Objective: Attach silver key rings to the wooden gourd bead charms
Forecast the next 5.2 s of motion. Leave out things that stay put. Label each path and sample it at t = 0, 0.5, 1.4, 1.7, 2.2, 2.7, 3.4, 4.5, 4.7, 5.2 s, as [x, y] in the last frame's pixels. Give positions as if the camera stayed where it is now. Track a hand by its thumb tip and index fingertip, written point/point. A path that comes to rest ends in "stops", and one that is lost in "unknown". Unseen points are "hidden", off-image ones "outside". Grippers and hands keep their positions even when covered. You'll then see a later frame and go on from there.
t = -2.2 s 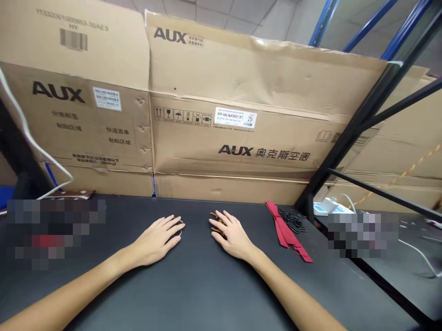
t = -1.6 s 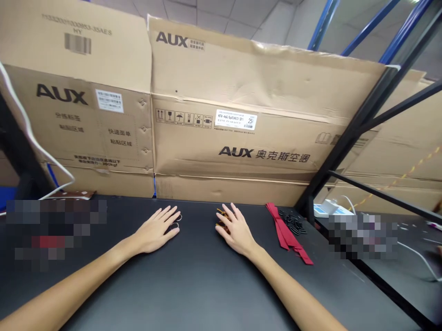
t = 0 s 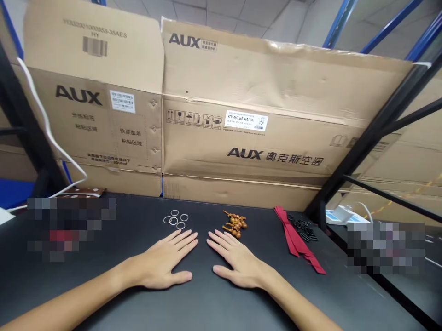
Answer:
silver key ring: [181, 225] [181, 225] [184, 224] [193, 234] [194, 241] [193, 246] [201, 250] hidden hidden [202, 254]
wooden gourd bead charm: [234, 232] [234, 232] [230, 230] [228, 236] [225, 241] [218, 243] [209, 260] [214, 256] stops
left hand: [190, 277]/[201, 241] [191, 281]/[203, 244] [191, 253]/[189, 233] [190, 256]/[199, 243] [190, 253]/[194, 249] [191, 246]/[188, 255] [202, 247]/[198, 257] [205, 256]/[201, 263] [204, 254]/[200, 261] [204, 258]/[200, 264]
right hand: [215, 271]/[207, 241] [215, 267]/[207, 238] [227, 236]/[223, 229] [230, 238]/[225, 235] [226, 241]/[224, 245] [220, 243]/[218, 246] [206, 253]/[208, 259] [209, 255]/[211, 259] [208, 257]/[210, 263] [210, 253]/[210, 259]

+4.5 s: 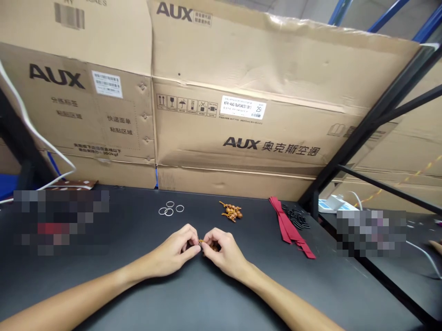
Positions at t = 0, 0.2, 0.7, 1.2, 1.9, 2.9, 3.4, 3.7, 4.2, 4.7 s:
silver key ring: hidden hidden [196, 244] [196, 245] [197, 245] [198, 236] [196, 230] [199, 216] stops
wooden gourd bead charm: [209, 246] [208, 247] [209, 245] [209, 247] [210, 243] [212, 236] [205, 230] [206, 216] [212, 212] [212, 212]
left hand: [199, 246]/[195, 252] [199, 244]/[195, 251] [198, 248]/[195, 253] [198, 246]/[193, 254] [198, 247]/[194, 257] [191, 246]/[199, 237] [187, 252]/[198, 232] [193, 241]/[197, 221] [191, 245]/[195, 225] [189, 250]/[195, 225]
right hand: [204, 245]/[205, 249] [203, 246]/[204, 252] [204, 243]/[205, 248] [204, 244]/[205, 249] [206, 241]/[206, 246] [208, 236]/[207, 237] [210, 251]/[203, 233] [207, 234]/[206, 213] [205, 241]/[204, 228] [204, 252]/[201, 226]

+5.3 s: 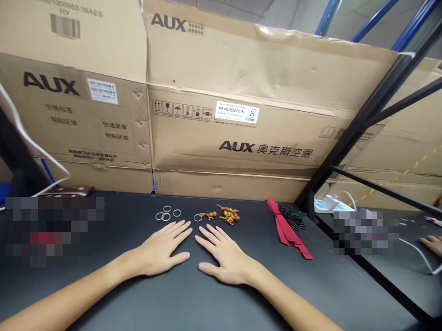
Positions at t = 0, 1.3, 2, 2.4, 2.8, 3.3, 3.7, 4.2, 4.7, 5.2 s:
silver key ring: [177, 212] [177, 212] [189, 238] [187, 242] [187, 240] [195, 244] [195, 245] stops
wooden gourd bead charm: [229, 220] [225, 216] [212, 236] [209, 240] [207, 241] [204, 248] [204, 250] [203, 249] [202, 249] [203, 245]
left hand: [186, 256]/[192, 229] [185, 246]/[188, 228] [186, 247]/[194, 246] [182, 244]/[189, 249] [183, 240]/[190, 242] [196, 241]/[197, 240] [197, 244]/[198, 242] [197, 244]/[197, 241] [197, 245]/[197, 242] [191, 248]/[194, 252]
right hand: [200, 270]/[195, 237] [222, 225]/[220, 231] [213, 233]/[213, 242] [210, 237]/[210, 245] [209, 238]/[209, 245] [201, 242]/[204, 252] [201, 242]/[204, 253] [202, 242]/[204, 251] [202, 244]/[198, 248] [203, 244]/[199, 245]

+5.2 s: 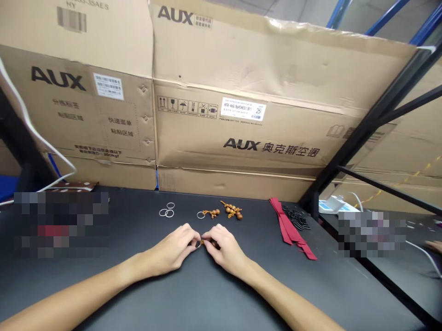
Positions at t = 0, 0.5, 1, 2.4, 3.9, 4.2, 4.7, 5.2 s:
silver key ring: [198, 244] [194, 244] [196, 242] [196, 244] [201, 225] [207, 220] [200, 212] [200, 212]
wooden gourd bead charm: [206, 242] [207, 246] [208, 245] [209, 245] [214, 227] [217, 220] [212, 210] [212, 210]
left hand: [194, 244]/[197, 248] [197, 249]/[194, 250] [197, 246]/[195, 248] [196, 248]/[195, 249] [193, 242]/[197, 226] stops
right hand: [206, 240]/[202, 241] [205, 245]/[205, 249] [205, 243]/[206, 247] [205, 244]/[206, 248] [215, 231]/[213, 227] [215, 228]/[217, 229] [203, 247]/[201, 223] [207, 255]/[202, 227]

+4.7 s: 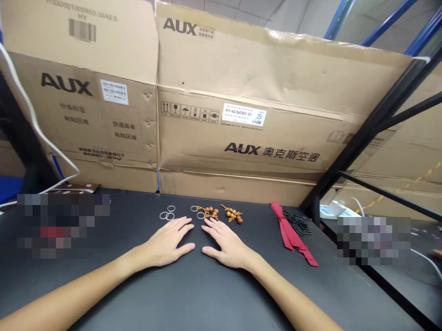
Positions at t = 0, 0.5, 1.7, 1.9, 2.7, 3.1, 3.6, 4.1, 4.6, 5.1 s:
silver key ring: [170, 216] [170, 216] [170, 216] [170, 216] hidden hidden [192, 232] [191, 240] stops
wooden gourd bead charm: [237, 218] [237, 218] [237, 218] [237, 218] [237, 218] [239, 218] [213, 238] [213, 240] [219, 238] [219, 241]
left hand: [193, 245]/[194, 227] [189, 255]/[196, 228] [191, 260]/[197, 233] [190, 259]/[196, 231] [189, 251]/[190, 227] [188, 250]/[189, 227] [188, 252]/[196, 237] [188, 245]/[190, 248] [187, 244]/[189, 248] [186, 241]/[185, 249]
right hand: [203, 251]/[202, 227] [207, 259]/[203, 230] unknown

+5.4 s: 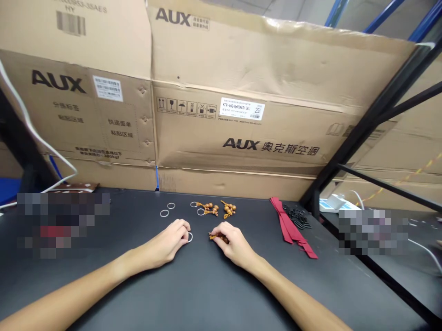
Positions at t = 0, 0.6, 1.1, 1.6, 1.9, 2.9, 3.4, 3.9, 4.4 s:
silver key ring: [189, 237] [189, 235] [191, 238] [193, 238] [193, 235] [198, 238] stops
wooden gourd bead charm: [218, 237] [218, 238] [217, 238] [214, 238] [215, 238] [207, 245] [210, 245] [204, 247] [205, 246]
left hand: [186, 238]/[185, 245] [185, 234]/[187, 242] [191, 243]/[188, 244] [194, 240]/[194, 246] [192, 236]/[193, 243] [196, 237]/[195, 244] stops
right hand: [216, 236]/[213, 239] [215, 237]/[213, 240] [214, 237]/[213, 240] [212, 238]/[210, 241] [212, 238]/[210, 241] [206, 238]/[203, 238] [210, 247]/[210, 247] [206, 247]/[204, 246] [205, 246]/[208, 246]

